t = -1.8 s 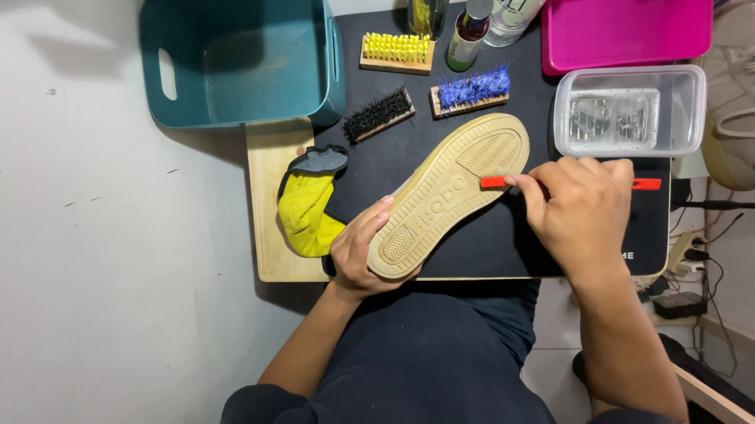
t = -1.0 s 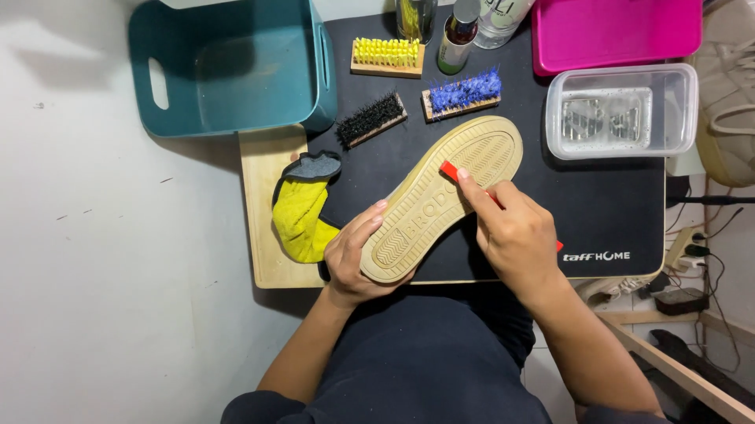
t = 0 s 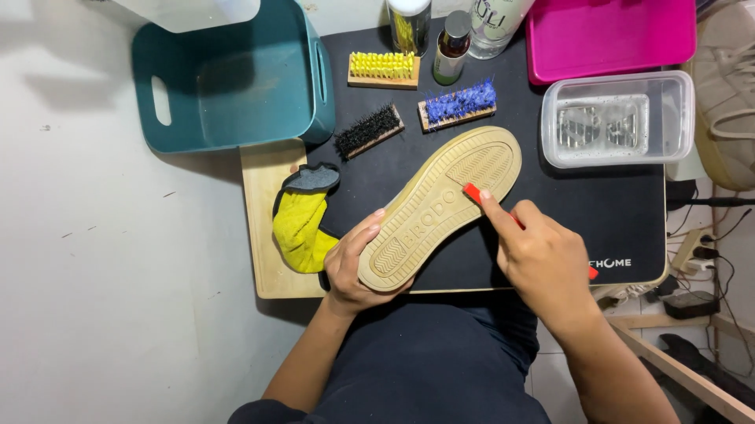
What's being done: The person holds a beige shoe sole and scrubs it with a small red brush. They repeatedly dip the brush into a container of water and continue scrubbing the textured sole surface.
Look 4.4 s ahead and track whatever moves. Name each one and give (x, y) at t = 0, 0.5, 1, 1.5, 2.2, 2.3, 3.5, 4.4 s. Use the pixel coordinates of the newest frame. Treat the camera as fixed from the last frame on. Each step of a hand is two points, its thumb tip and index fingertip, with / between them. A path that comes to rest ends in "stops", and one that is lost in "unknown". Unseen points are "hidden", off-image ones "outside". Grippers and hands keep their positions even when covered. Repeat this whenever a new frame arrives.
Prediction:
beige sneaker with tan sole: (436, 206) (439, 205) (441, 205) (442, 204) (443, 203) (444, 205) (445, 204) (458, 219)
small red brush: (530, 231) (543, 234) (547, 238) (541, 235) (501, 205) (535, 229) (503, 230) (510, 259)
left hand: (419, 271)/(378, 228) (420, 270)/(379, 228) (422, 272)/(380, 227) (422, 269)/(380, 226) (423, 267)/(381, 225) (423, 267)/(381, 225) (426, 267)/(381, 225) (443, 282)/(404, 252)
right hand: (509, 228)/(485, 202) (522, 228)/(494, 205) (525, 233)/(496, 207) (520, 230)/(492, 204) (488, 205)/(463, 184) (511, 225)/(488, 200) (488, 228)/(473, 183) (497, 243)/(488, 204)

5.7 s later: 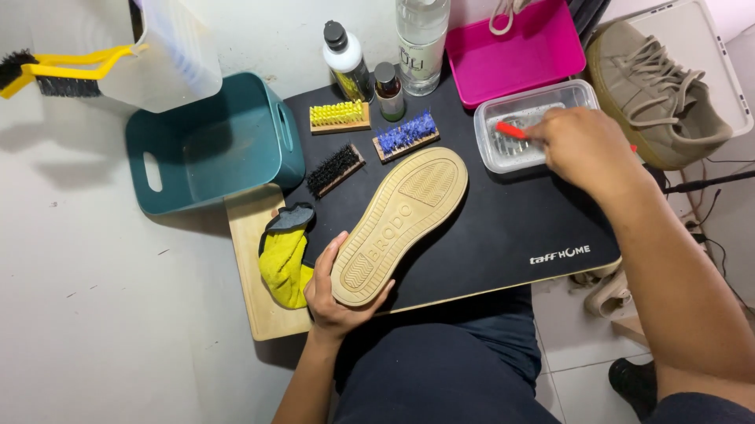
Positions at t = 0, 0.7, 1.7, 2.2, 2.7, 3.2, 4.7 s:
small red brush: (566, 138) (486, 188) (438, 173) (436, 182) (424, 205) (428, 201) (424, 216)
left hand: (393, 279)/(333, 244) (379, 286)/(332, 237) (388, 281)/(339, 230) (395, 289)/(345, 237) (399, 292)/(346, 240) stops
right hand: (557, 146)/(524, 132) (441, 191)/(464, 204) (400, 181)/(423, 196) (397, 190)/(422, 202) (385, 213)/(409, 227) (387, 208)/(414, 222) (381, 218)/(406, 235)

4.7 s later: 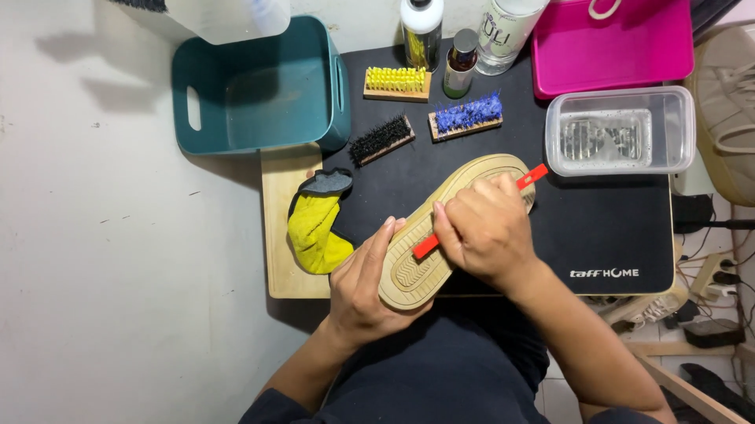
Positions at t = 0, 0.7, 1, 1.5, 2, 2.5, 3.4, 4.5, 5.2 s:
beige sneaker with tan sole: (452, 228) (456, 229) (456, 227) (461, 227) (458, 226) (458, 225) (468, 225) (467, 219) (466, 216)
small red brush: (481, 211) (513, 191) (516, 185) (498, 200) (518, 176) (496, 195) (483, 207) (504, 185) (496, 185)
left hand: (442, 287)/(392, 220) (446, 285)/(396, 217) (446, 286)/(399, 218) (453, 284)/(401, 214) (449, 283)/(401, 211) (449, 282)/(401, 213) (450, 277)/(407, 207) (453, 270)/(406, 195) (451, 268)/(401, 192)
right hand: (435, 205)/(456, 227) (468, 184)/(491, 209) (472, 178)/(493, 202) (453, 194)/(476, 219) (468, 174)/(494, 196) (453, 192)/(481, 215) (432, 214)/(460, 235) (460, 179)/(485, 208) (451, 181)/(475, 207)

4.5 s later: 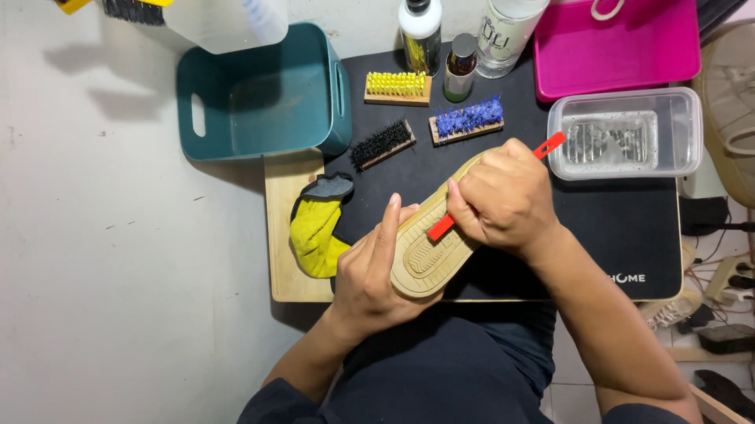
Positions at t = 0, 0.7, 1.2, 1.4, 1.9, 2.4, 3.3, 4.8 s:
beige sneaker with tan sole: (460, 220) (460, 217) (467, 217) (465, 216) (466, 211) (469, 210) (476, 212) (422, 244)
small red brush: (497, 186) (489, 186) (482, 192) (477, 197) (493, 179) (478, 198) (483, 199) (510, 317)
left hand: (447, 271)/(398, 196) (445, 270)/(393, 194) (448, 272)/(398, 195) (449, 269)/(399, 191) (450, 262)/(398, 187) (454, 262)/(399, 185) (459, 264)/(401, 186) (413, 301)/(365, 254)
right hand: (452, 180)/(479, 209) (443, 182)/(469, 208) (438, 187)/(464, 213) (427, 197)/(457, 221) (448, 173)/(475, 202) (433, 198)/(459, 223) (437, 199)/(462, 223) (503, 295)/(501, 270)

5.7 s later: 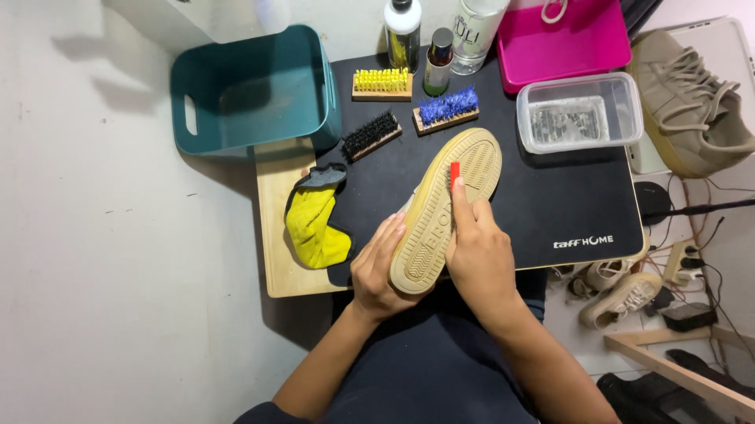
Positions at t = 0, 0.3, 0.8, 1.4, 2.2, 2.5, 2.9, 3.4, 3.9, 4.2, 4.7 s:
beige sneaker with tan sole: (441, 210) (444, 209) (448, 211) (450, 209) (450, 207) (450, 204) (451, 203) (453, 201) (453, 196) (449, 194) (444, 189)
small red brush: (468, 236) (473, 233) (467, 248) (469, 255) (496, 255) (506, 261) (509, 264) (502, 243) (493, 224) (524, 255) (541, 215)
left hand: (446, 278)/(407, 227) (438, 277)/(412, 233) (442, 271)/(414, 232) (445, 270)/(414, 230) (450, 272)/(414, 227) (450, 270)/(414, 224) (453, 270)/(414, 223) (450, 268)/(414, 221) (450, 263)/(413, 215) (441, 262)/(405, 208) (436, 250)/(394, 201)
right hand: (463, 224)/(455, 181) (468, 219)/(463, 177) (454, 241)/(457, 192) (461, 246)/(460, 197) (481, 246)/(463, 199) (489, 257)/(463, 212) (493, 259)/(467, 215) (489, 235)/(467, 196) (478, 215)/(460, 177) (503, 253)/(475, 210) (511, 196)/(520, 226)

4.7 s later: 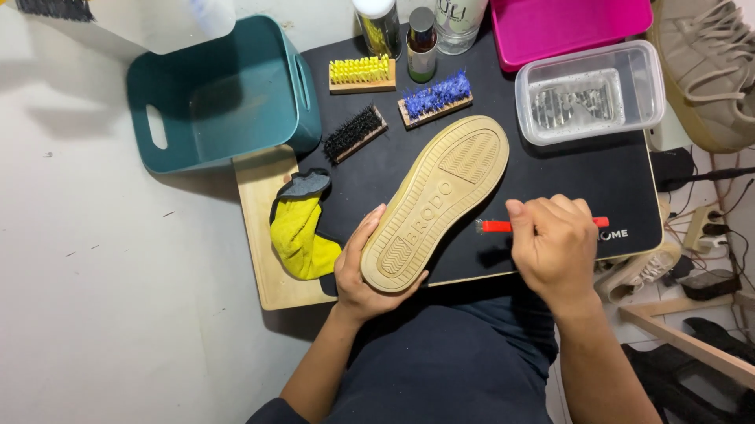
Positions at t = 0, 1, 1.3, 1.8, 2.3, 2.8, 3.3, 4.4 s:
beige sneaker with tan sole: (432, 203) (440, 206) (444, 206) (447, 208) stops
small red brush: (544, 224) (470, 231) (475, 236) (500, 208) (483, 228) (484, 239) (506, 206) (477, 239)
left hand: (426, 271)/(376, 221) (438, 277)/(400, 221) (442, 273)/(405, 217) (445, 278)/(408, 219) (446, 277)/(410, 220) (450, 274)/(408, 216) stops
right hand: (509, 203)/(520, 235) (431, 244)/(450, 254) (430, 249)/(450, 258) (462, 210)/(481, 225) (443, 237)/(464, 249) (442, 241)/(465, 257) (471, 206)/(489, 222) (435, 251)/(457, 263)

